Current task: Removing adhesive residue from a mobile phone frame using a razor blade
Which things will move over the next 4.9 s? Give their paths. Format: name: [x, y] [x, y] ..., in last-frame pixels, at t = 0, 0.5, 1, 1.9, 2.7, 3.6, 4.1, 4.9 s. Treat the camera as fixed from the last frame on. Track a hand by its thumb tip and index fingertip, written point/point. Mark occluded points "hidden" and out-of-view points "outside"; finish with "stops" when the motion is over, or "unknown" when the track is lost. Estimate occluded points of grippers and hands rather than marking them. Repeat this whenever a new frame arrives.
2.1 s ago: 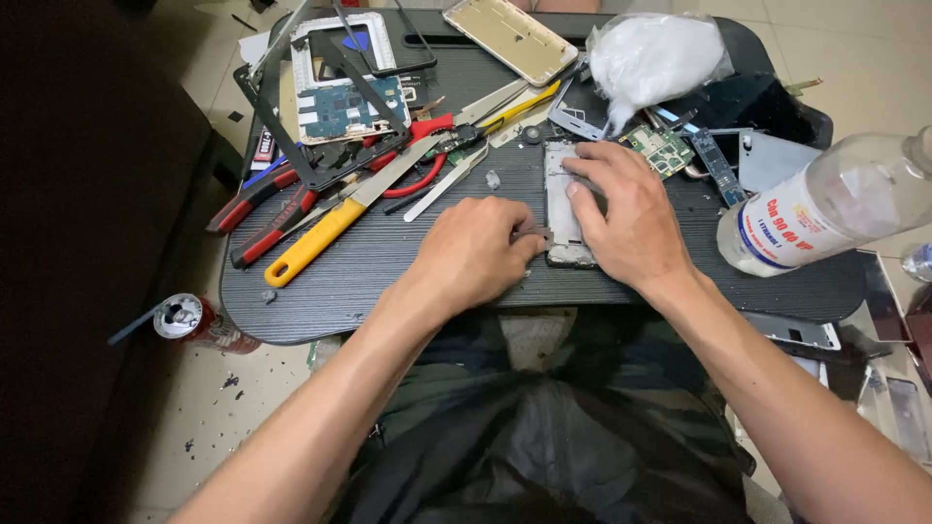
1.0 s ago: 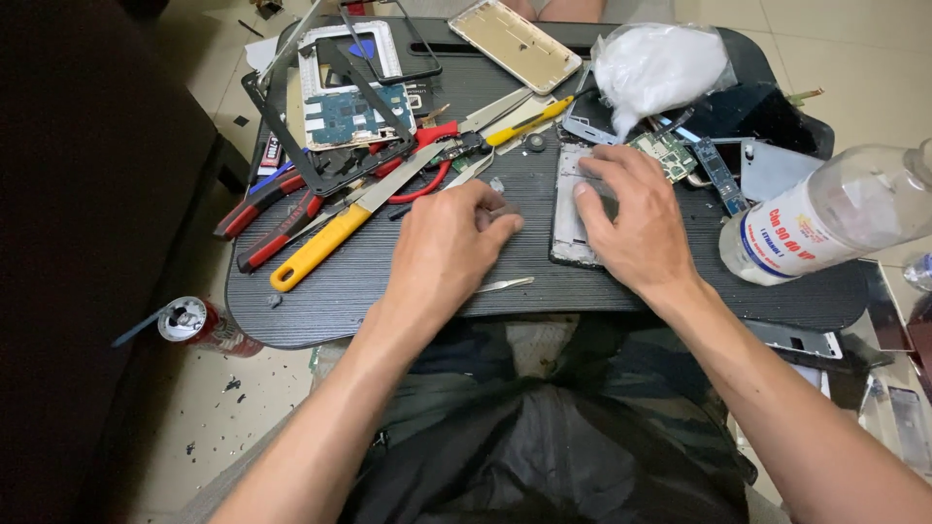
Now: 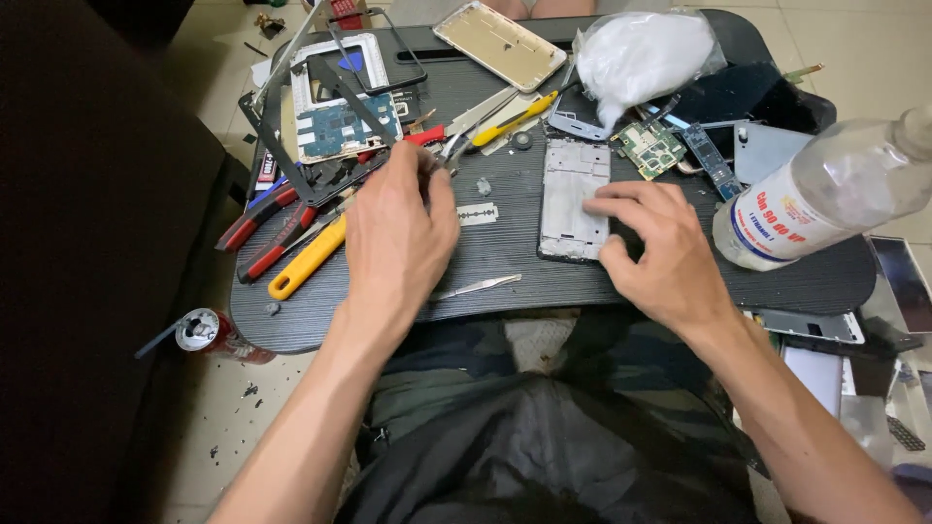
silver phone frame: [574, 201] [550, 191] stops
metal tweezers: [449, 157] [475, 240] [478, 236] [482, 228] stops
left hand: [441, 176]/[434, 172] [485, 250]/[480, 235] [479, 244]/[475, 236] [477, 241]/[488, 230] stops
right hand: [612, 238]/[584, 206] [552, 231]/[553, 202] [532, 228]/[555, 199] [529, 195]/[519, 164] stops

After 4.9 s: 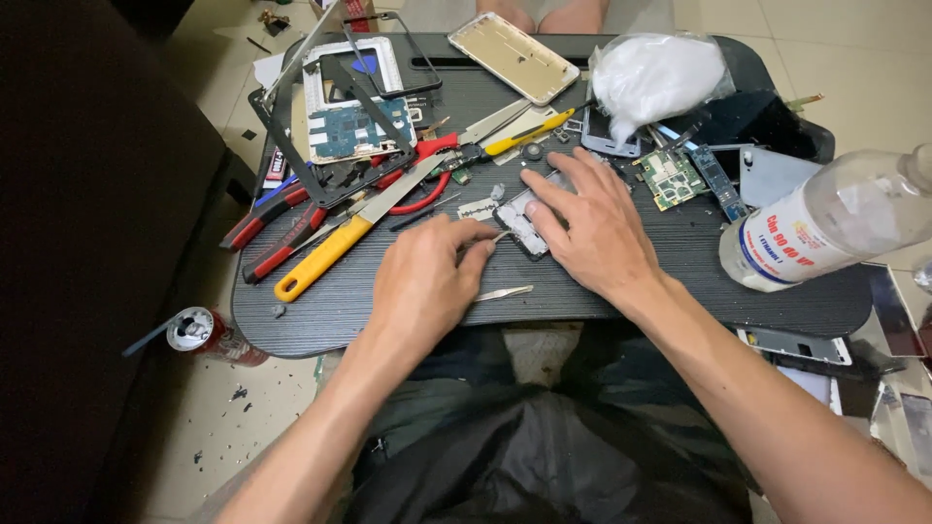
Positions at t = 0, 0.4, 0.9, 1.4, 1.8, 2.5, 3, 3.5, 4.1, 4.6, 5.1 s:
metal tweezers: [498, 237] [497, 236] [498, 235] [477, 215] [486, 201] [492, 239] [498, 233] [492, 228] [503, 235] stops
small gray cotton wad: [497, 191] [497, 191] [497, 191] [497, 191] [498, 191] [508, 229] [511, 227] [508, 216] [518, 233] stops
left hand: [484, 249]/[497, 239] [480, 246]/[492, 239] [480, 246]/[490, 239] [465, 230]/[472, 218] [481, 212]/[478, 200] [485, 249]/[485, 242] [482, 244]/[492, 236] [483, 240]/[486, 221] [490, 249]/[499, 238] stops

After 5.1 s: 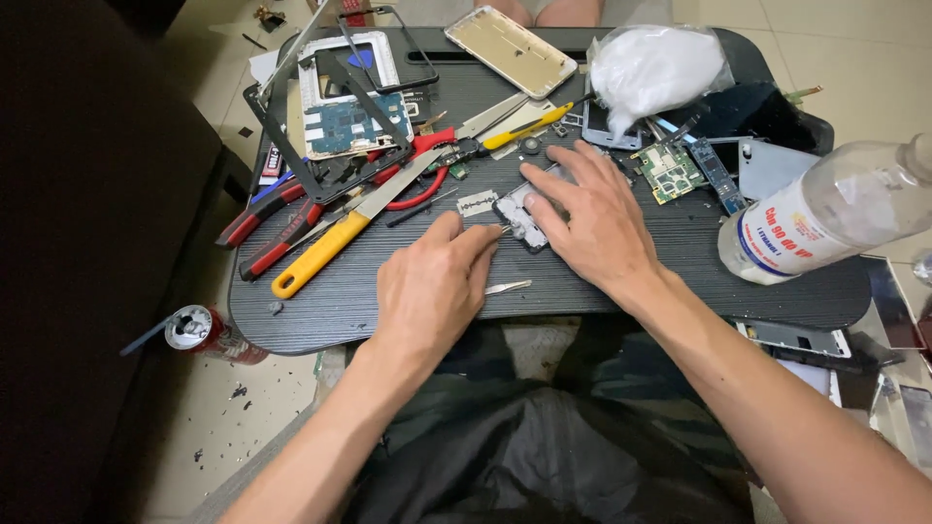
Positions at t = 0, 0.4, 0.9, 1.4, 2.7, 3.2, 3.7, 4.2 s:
metal tweezers: [502, 230] [503, 227] [505, 234] [506, 230] [518, 241] [524, 246] stops
small gray cotton wad: [517, 230] [514, 229] [515, 231] [516, 231] [528, 239] [534, 242] stops
left hand: [485, 244]/[495, 234] [475, 240]/[497, 229] [477, 247]/[499, 236] [479, 242]/[496, 234] [491, 248]/[509, 249] [495, 254]/[512, 252] [501, 253]/[516, 254] [503, 259]/[516, 258]

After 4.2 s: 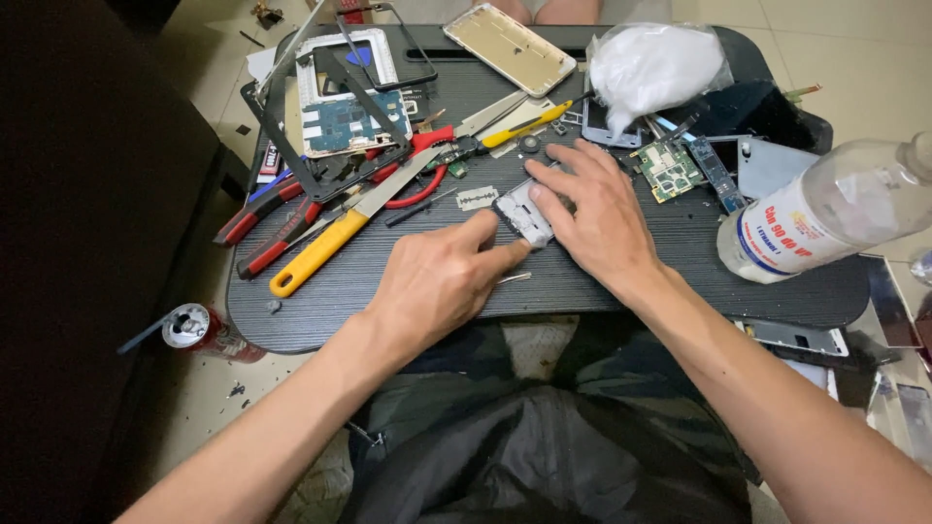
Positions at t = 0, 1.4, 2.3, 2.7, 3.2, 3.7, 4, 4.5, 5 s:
silver phone frame: [558, 196] [558, 199] [555, 199] [559, 198] [561, 202] [553, 201] [549, 205] [552, 209] [575, 226]
metal tweezers: [530, 247] [497, 203] [501, 198] [510, 193] [512, 197] [511, 196] [507, 211] [529, 218] [499, 214]
small gray cotton wad: [539, 243] [505, 196] [512, 192] [520, 190] [521, 194] [519, 192] [519, 203] [540, 217] [519, 204]
left hand: [504, 257]/[517, 256] [469, 214]/[491, 209] [487, 207]/[495, 201] [499, 199]/[500, 198] [499, 207]/[500, 204] [501, 206]/[502, 197] [506, 219]/[501, 204] [517, 229]/[520, 227] [496, 221]/[496, 211]
right hand: [536, 189]/[526, 164] [538, 193]/[524, 169] [535, 204]/[533, 152] [532, 202]/[537, 145] [536, 210]/[539, 150] [545, 209]/[565, 136] [562, 191]/[584, 165] [577, 194]/[576, 168] [608, 200]/[585, 171]

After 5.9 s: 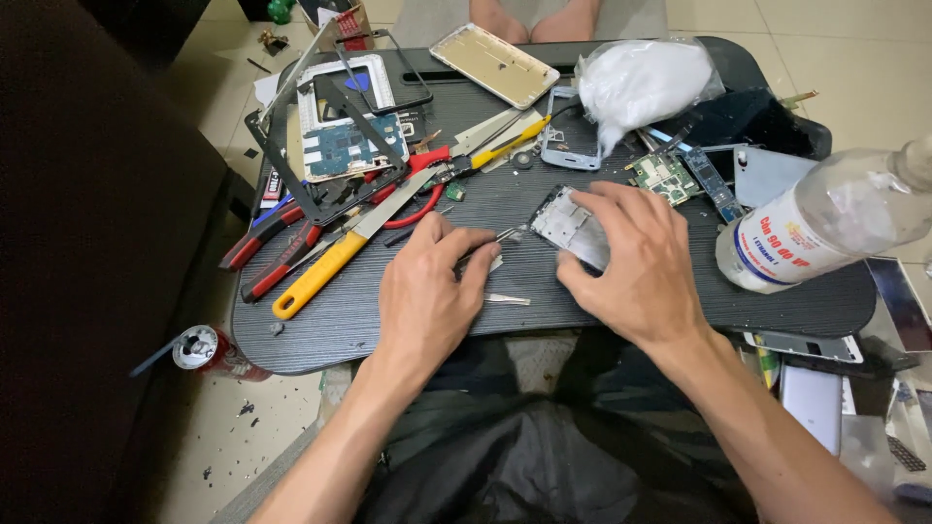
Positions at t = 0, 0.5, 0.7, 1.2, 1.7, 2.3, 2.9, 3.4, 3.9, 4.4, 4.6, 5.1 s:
metal tweezers: [498, 239] [515, 250] [518, 254] [509, 224] [510, 239] [508, 242] [508, 239] [508, 242] [501, 228] [510, 239] stops
small gray cotton wad: [520, 231] [543, 246] [542, 250] [526, 221] [524, 236] [522, 235] [524, 233] [524, 235] [518, 221] [524, 233] stops
left hand: [495, 247]/[491, 244] [511, 264]/[510, 252] [511, 266]/[510, 257] [499, 231]/[498, 231] [499, 247]/[494, 252] [497, 253]/[494, 250] [502, 253]/[499, 247] [500, 254]/[497, 251] [493, 239]/[491, 237] [501, 254]/[498, 251] [493, 244]/[491, 242] [503, 251]/[501, 247]
right hand: [564, 256]/[575, 199] [547, 251]/[550, 243] [544, 251]/[548, 245] [536, 246]/[564, 200] [538, 250]/[558, 203] stops

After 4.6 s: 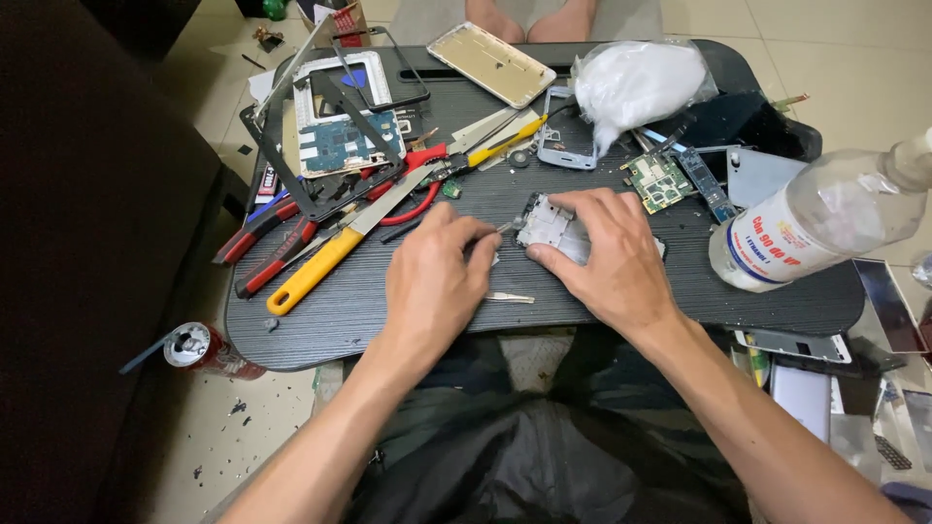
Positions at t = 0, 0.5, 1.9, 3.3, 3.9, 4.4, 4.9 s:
silver phone frame: [587, 237] [588, 238] [579, 230] [579, 226] [576, 226] [570, 212] [570, 211]
small gray cotton wad: [518, 221] [522, 227] [513, 241] [514, 238] [513, 235] [512, 233] [517, 241]
left hand: [492, 241]/[490, 239] [502, 248]/[500, 244] [473, 226]/[478, 229] [475, 229]/[479, 226] [482, 220]/[481, 201] [485, 233]/[484, 225] [484, 236]/[484, 236]
right hand: [537, 250]/[551, 202] [538, 251]/[554, 201] [530, 255]/[537, 197] [529, 254]/[539, 194] [539, 256]/[535, 196] [556, 238]/[555, 183] [543, 235]/[550, 196]

